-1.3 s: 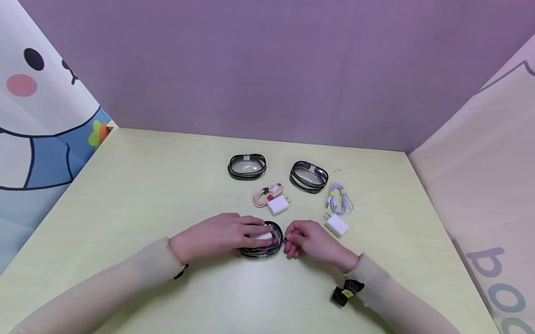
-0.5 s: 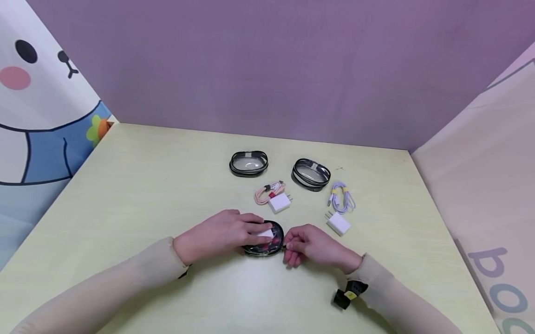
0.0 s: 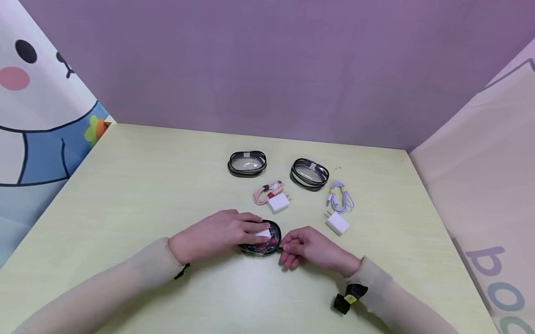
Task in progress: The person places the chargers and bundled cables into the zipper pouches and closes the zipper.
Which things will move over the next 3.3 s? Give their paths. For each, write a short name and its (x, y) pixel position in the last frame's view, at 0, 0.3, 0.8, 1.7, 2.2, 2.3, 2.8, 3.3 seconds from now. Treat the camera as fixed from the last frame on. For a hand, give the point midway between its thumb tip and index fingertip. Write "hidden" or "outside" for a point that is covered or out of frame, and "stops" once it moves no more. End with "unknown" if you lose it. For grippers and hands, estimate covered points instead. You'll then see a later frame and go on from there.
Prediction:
clear zipper pouch with black trim: (260, 238) (256, 237) (235, 227) (195, 197) (188, 192) (189, 193) (193, 197) (193, 197)
left hand: (253, 240) (250, 243) (232, 241) (192, 204) (188, 200) (192, 198) (214, 184) (229, 169)
right hand: (280, 252) (279, 251) (284, 239) (299, 221) (302, 217) (302, 215) (297, 202) (286, 187)

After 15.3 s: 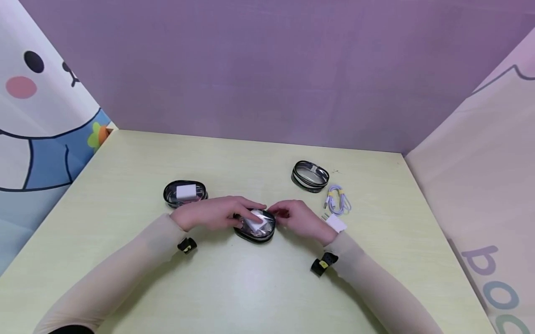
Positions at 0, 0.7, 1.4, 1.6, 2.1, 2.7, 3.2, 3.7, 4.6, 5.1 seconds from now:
white wall charger: (256, 222) (256, 220) (259, 216) (262, 214) stops
right hand: (269, 217) (273, 216) (270, 206) (271, 204) (274, 207) (279, 212) (282, 216) (284, 218) (285, 228) (282, 233)

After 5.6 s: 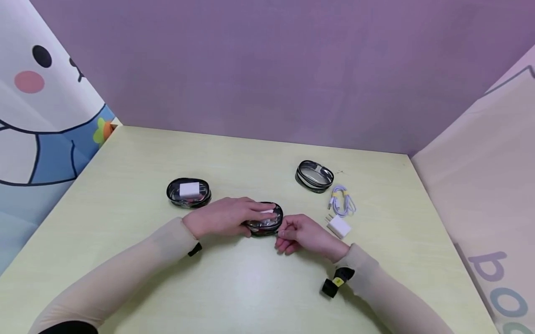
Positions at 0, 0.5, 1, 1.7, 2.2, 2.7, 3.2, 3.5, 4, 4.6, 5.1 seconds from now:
right hand: (279, 236) (284, 220) (283, 211) (286, 215) (286, 219) (285, 225) (286, 227) (285, 231) (283, 235) (277, 241) (281, 234)

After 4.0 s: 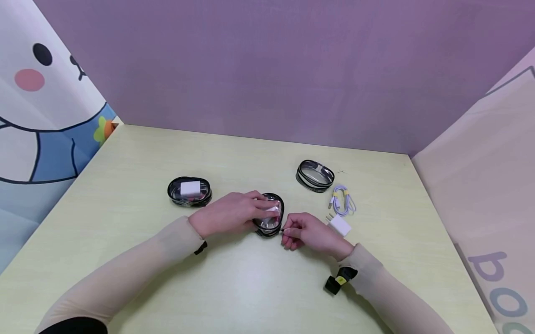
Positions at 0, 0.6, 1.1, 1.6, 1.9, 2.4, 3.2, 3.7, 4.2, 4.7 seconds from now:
left hand: (265, 222) (265, 219) (264, 217) (262, 209) stops
right hand: (284, 234) (277, 240) (282, 233) (291, 219) (290, 219) (290, 224) (291, 229) (288, 230) stops

